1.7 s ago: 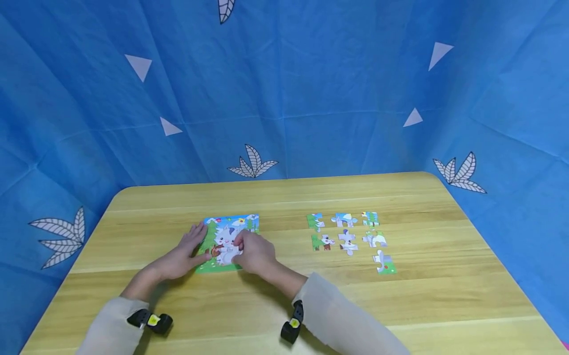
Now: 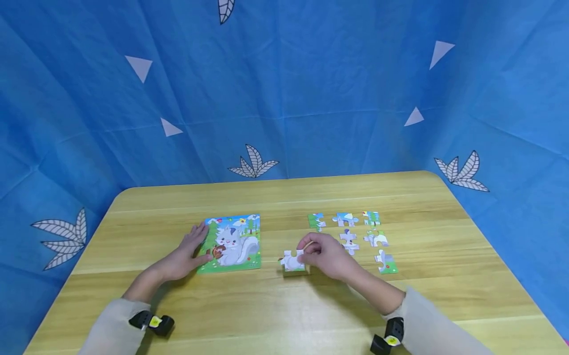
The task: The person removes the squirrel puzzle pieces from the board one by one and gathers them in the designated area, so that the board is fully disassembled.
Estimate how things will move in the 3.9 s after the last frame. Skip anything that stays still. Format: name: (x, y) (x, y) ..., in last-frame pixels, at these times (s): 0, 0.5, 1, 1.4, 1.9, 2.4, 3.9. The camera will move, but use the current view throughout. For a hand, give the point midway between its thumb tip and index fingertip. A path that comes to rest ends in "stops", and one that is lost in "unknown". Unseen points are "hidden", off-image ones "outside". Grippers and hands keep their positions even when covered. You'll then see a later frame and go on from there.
white squirrel body puzzle piece: (293, 261) (345, 260) (355, 266) stops
right hand: (301, 254) (351, 254) (361, 259) (360, 260) (333, 249) (264, 256) (221, 254)

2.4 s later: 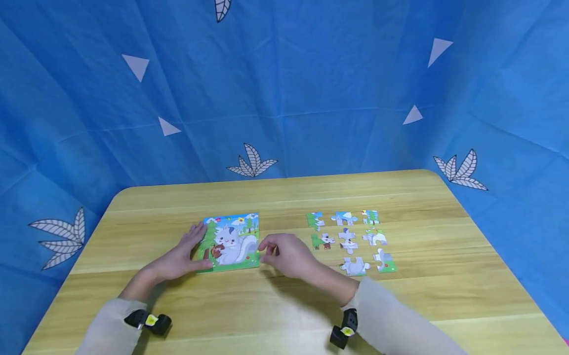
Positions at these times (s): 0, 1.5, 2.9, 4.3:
green puzzle piece with brown stump and acorn: (212, 255) (212, 256) (214, 250) (308, 257)
right hand: (263, 255) (219, 254) (224, 244) (313, 251)

